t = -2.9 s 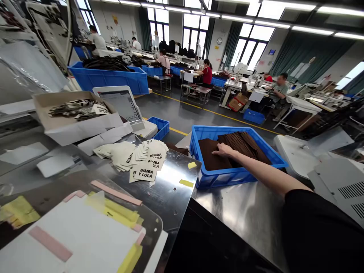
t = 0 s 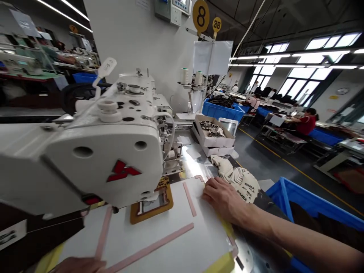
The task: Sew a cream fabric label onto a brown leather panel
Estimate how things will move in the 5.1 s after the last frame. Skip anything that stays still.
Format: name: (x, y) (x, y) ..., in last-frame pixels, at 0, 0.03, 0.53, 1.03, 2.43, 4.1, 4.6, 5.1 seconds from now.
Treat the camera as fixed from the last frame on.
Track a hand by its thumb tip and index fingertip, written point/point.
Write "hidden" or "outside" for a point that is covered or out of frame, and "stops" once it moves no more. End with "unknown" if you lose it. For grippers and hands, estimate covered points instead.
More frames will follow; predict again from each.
brown leather panel: (304, 218) (304, 218) (304, 218) (304, 218) (304, 218) (304, 218) (328, 238) (217, 241)
right hand: (205, 196)/(208, 203) (203, 196)/(207, 203) (199, 195)/(194, 199) outside/(167, 235) outside/(143, 219) (343, 251)/(351, 251) (334, 231)/(339, 232) outside

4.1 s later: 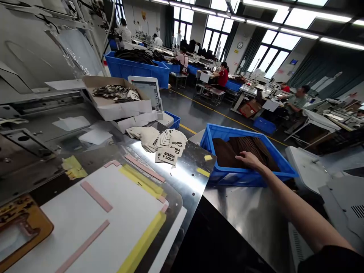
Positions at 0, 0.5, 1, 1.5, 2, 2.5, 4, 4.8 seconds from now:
brown leather panel: (225, 154) (228, 154) (109, 246) outside outside outside outside outside
right hand: (235, 156)/(238, 154) (230, 148)/(233, 147) (159, 269)/(168, 261) outside/(50, 251) (68, 256)/(100, 238) (68, 250)/(112, 231) (64, 204)/(73, 205) outside/(72, 248)

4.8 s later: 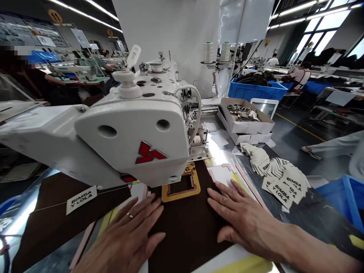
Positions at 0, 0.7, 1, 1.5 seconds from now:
brown leather panel: (185, 220) (181, 209) (179, 208) (181, 203)
left hand: (157, 231)/(163, 205) (156, 214)/(159, 189) (153, 224)/(157, 199) (153, 262)/(156, 217)
right hand: (216, 242)/(206, 203) (215, 226)/(205, 197) (211, 226)/(204, 196) (216, 245)/(208, 205)

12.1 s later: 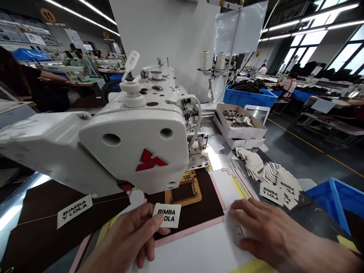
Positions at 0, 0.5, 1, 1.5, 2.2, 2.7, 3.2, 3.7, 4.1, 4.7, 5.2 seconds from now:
cream BIMBA Y LOLA fabric label: (167, 215) (187, 214) (186, 193) (182, 193) (183, 193) (183, 192) (182, 194) (181, 196) stops
left hand: (166, 215)/(158, 237) (185, 209)/(179, 229) (164, 215)/(166, 215) (177, 229)/(180, 203) (170, 227)/(175, 204) (176, 230)/(177, 202) (177, 229)/(177, 201) (166, 228)/(171, 206) (171, 223)/(176, 203) (164, 220)/(171, 204) (164, 217)/(171, 202)
right hand: (247, 248)/(247, 236) (193, 213)/(194, 213) (193, 185)/(191, 183) (192, 189)/(188, 192) (191, 192)/(189, 196) (195, 198)/(193, 200) (188, 194)/(187, 195) (182, 194)/(183, 194) stops

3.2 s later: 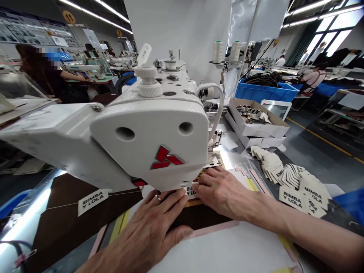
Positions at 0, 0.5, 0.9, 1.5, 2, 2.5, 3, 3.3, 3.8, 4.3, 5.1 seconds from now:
left hand: (188, 227)/(188, 198) (177, 224)/(183, 203) (182, 220)/(187, 200) (176, 217)/(182, 201) (176, 214)/(182, 199) (180, 217)/(186, 199) (180, 217)/(186, 200) (174, 215)/(181, 200) (172, 209)/(178, 202) stops

